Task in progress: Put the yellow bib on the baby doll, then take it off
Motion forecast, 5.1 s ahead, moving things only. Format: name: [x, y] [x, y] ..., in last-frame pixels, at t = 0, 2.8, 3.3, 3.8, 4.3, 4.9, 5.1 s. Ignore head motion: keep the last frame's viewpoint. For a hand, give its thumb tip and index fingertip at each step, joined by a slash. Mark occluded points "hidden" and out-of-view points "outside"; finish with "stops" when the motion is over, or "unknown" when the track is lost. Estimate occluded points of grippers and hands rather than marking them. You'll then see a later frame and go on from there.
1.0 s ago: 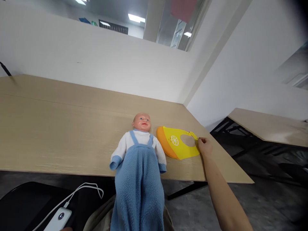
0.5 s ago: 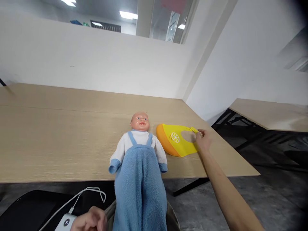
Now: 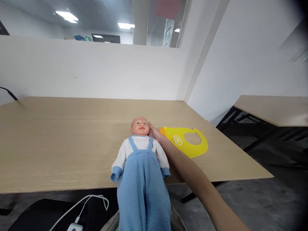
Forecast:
baby doll in blue overalls: [141, 167] [139, 135] stops
right hand: [148, 122]/[139, 126] [146, 108]/[144, 113] [155, 133]/[153, 132] [144, 164]/[148, 149] stops

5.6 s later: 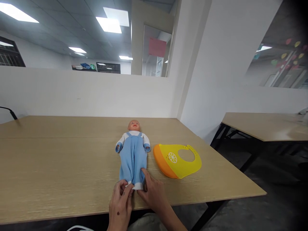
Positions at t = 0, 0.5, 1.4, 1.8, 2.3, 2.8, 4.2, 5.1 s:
yellow bib with orange pocket: [177, 160] [177, 160] [177, 160] [177, 160] [177, 160] [177, 160] [176, 160] [177, 150]
left hand: [130, 191]/[133, 185] [131, 195]/[129, 189] [131, 191]/[132, 196] [131, 188]/[129, 193] [131, 189]/[130, 197] [131, 190]/[131, 197] [123, 190]/[121, 195] [120, 186]/[121, 189]
right hand: [139, 188]/[141, 168] [138, 188]/[140, 172] [138, 187]/[140, 171] [137, 188]/[140, 171] [138, 188]/[140, 171] [138, 188]/[140, 171] [197, 162]/[198, 160] [178, 122]/[175, 120]

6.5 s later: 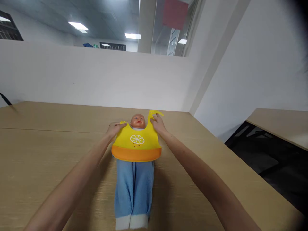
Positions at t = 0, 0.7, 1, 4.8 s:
right hand: [151, 118]/[149, 120] [148, 125]/[149, 127] [145, 127]/[144, 128] unknown

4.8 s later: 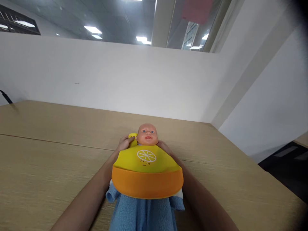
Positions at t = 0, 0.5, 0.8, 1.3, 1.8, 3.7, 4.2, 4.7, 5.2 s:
left hand: [137, 137]/[136, 138] [136, 139]/[134, 140] [136, 136]/[134, 139] [134, 136]/[134, 138] [134, 135]/[133, 138] [134, 140]/[134, 140] [136, 139]/[135, 141] [132, 140]/[136, 140] [132, 149]/[135, 143]

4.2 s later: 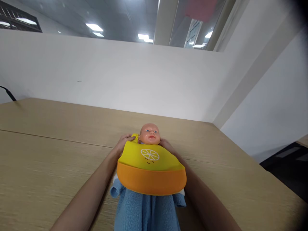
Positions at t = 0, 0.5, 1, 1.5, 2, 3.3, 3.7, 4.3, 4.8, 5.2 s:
left hand: [138, 137]/[137, 139] [134, 138]/[138, 139] [134, 147]/[138, 141] [133, 148]/[135, 146] [129, 153]/[131, 145] [117, 187]/[121, 170] [116, 184]/[117, 172] [107, 214]/[111, 196] outside outside

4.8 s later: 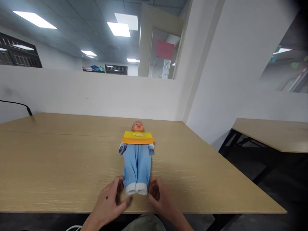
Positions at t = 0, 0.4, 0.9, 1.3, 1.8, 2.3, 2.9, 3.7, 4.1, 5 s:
left hand: [128, 195]/[126, 181] [128, 189]/[127, 191] [121, 183]/[118, 191] [119, 151]/[118, 155] [121, 148]/[119, 150] [121, 149]/[122, 149] [122, 153]/[124, 147] [124, 152]/[126, 148] [123, 153]/[126, 149] [121, 150]/[123, 148]
right hand: [150, 194]/[150, 187] [147, 190]/[149, 193] [153, 189]/[151, 192] [152, 154]/[154, 157] [151, 150]/[153, 149] [152, 151]/[150, 150] [153, 154]/[151, 152] [150, 155]/[147, 151] unknown

